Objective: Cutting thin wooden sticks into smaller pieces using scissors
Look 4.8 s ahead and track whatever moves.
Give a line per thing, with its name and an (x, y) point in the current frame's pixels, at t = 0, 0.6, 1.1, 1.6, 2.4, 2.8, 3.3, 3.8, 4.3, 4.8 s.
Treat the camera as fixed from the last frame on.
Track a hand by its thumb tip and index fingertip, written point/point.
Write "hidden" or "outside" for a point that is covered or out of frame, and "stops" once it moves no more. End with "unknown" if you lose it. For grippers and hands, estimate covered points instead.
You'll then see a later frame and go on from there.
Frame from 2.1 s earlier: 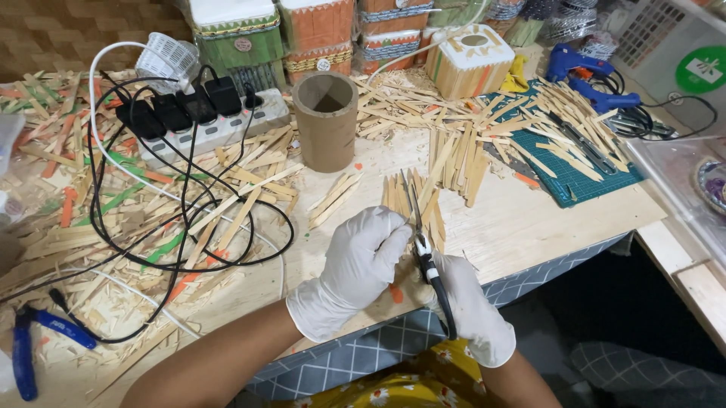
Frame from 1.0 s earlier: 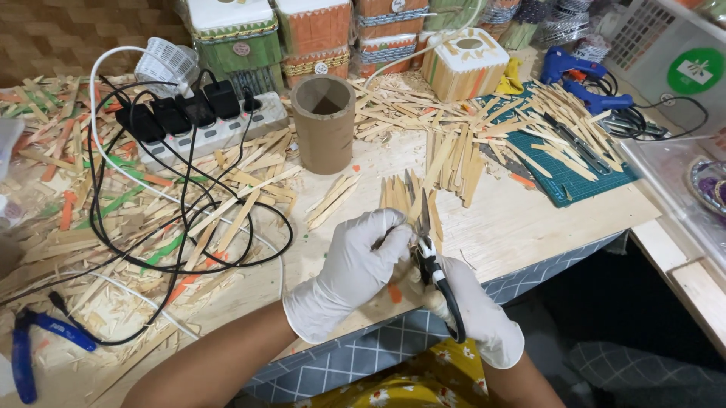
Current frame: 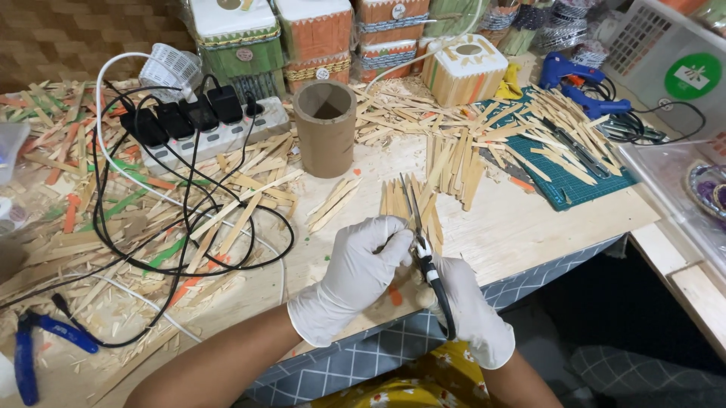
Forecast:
black and white scissors: (422, 246) (435, 249) (437, 241) (433, 238) (428, 234) (427, 237) (432, 240) (430, 239) stops
left hand: (406, 232)/(405, 257) (402, 226)/(403, 236) (412, 238)/(408, 242) (417, 228)/(418, 237) (413, 234)/(417, 231) (409, 219)/(408, 216) (413, 230)/(412, 220) (410, 229)/(411, 226) (409, 230)/(410, 225) (410, 231)/(408, 231)
right hand: (413, 286)/(421, 285) (442, 294)/(432, 287) (432, 279)/(428, 272) (431, 280)/(426, 276) (417, 277)/(434, 270) (415, 280)/(429, 272) (442, 288)/(424, 280) (429, 289)/(428, 278) (415, 285)/(432, 274) (418, 284)/(433, 276)

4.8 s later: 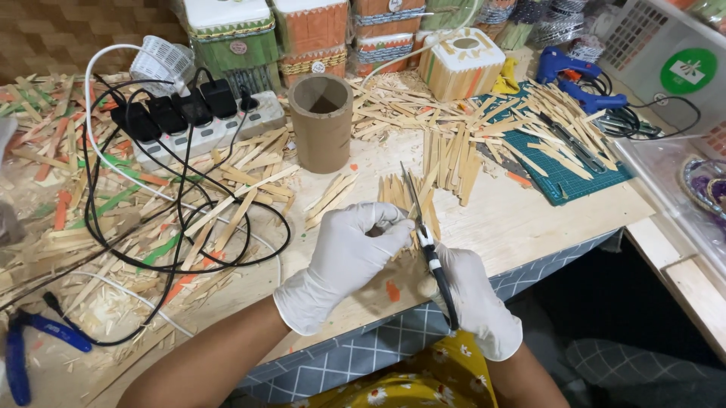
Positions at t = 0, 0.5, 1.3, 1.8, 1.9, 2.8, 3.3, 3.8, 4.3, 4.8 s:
thin pointed wooden stick: (412, 214) (412, 191) (400, 254) (396, 262) (395, 261) (394, 262) stops
left hand: (409, 225)/(407, 226) (402, 216)/(400, 222) (412, 232)/(406, 233) (413, 235)/(413, 240) (412, 235)/(412, 241) (412, 240)/(414, 235) (410, 241)/(411, 246) (403, 228)/(405, 244) (407, 236)/(404, 261) (411, 237)/(412, 243)
right hand: (416, 280)/(430, 271) (433, 293)/(430, 286) (421, 280)/(428, 279) (427, 286)/(430, 278) (425, 286)/(429, 277) (417, 290)/(427, 278) (413, 292)/(427, 279) (426, 295)/(426, 283) (430, 288)/(429, 283) (417, 290)/(430, 284)

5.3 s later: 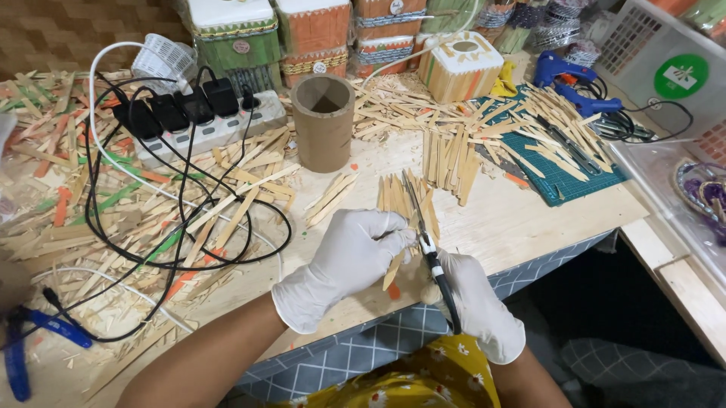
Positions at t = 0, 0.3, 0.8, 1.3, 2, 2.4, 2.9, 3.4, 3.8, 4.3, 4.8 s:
black and white scissors: (428, 244) (431, 246) (456, 260) (482, 246) (457, 245) (508, 273) (509, 261) (478, 274) (565, 270) (533, 254) (509, 246)
thin pointed wooden stick: (395, 266) (396, 266) (410, 204) (428, 211) stops
thin pointed wooden stick: hidden hidden hidden hidden hidden (444, 255) (453, 272) (419, 188) (459, 242) (438, 228) (413, 192)
left hand: (402, 236)/(413, 240) (410, 236)/(412, 247) (400, 211)/(395, 213) (393, 212)/(399, 223) (418, 247)/(411, 244) (405, 244)/(413, 228) (416, 265)/(418, 266) (420, 228)/(418, 218) (418, 260)/(433, 249) (421, 212)/(422, 221) (410, 226)/(413, 236)
right hand: (422, 287)/(431, 279) (426, 290)/(432, 287) (447, 300)/(456, 291) (465, 285)/(459, 286) (413, 273)/(427, 266) (444, 285)/(459, 279) (476, 285)/(490, 275) (461, 289)/(449, 266) (466, 259)/(502, 237) (456, 250)/(481, 252) (447, 260)/(449, 254)

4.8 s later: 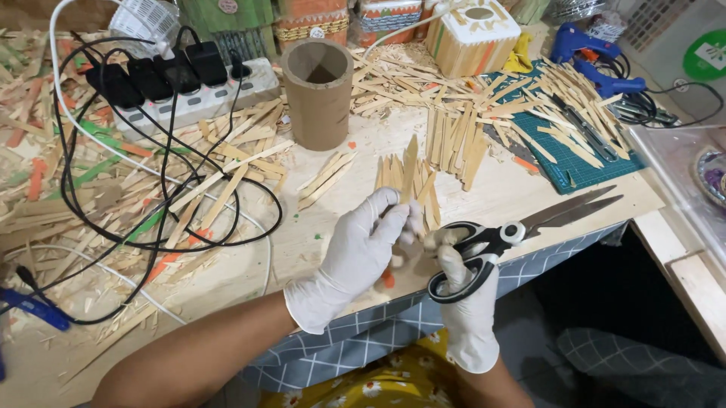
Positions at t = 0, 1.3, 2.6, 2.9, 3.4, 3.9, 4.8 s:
black and white scissors: (509, 235) (440, 254) stops
thin pointed wooden stick: (408, 172) (447, 190) (438, 212) (440, 210) (440, 205) stops
left hand: (404, 209)/(407, 221) (416, 215)/(420, 174) (416, 235)/(382, 258) (420, 239)/(402, 270) (418, 237)/(398, 267) (416, 236)/(403, 267) (420, 228)/(416, 247)
right hand: (442, 247)/(445, 240) (422, 291)/(425, 284) (430, 298)/(421, 292) (422, 295)/(423, 290) (415, 268)/(418, 277) (425, 290)/(418, 283) (429, 298)/(424, 286)

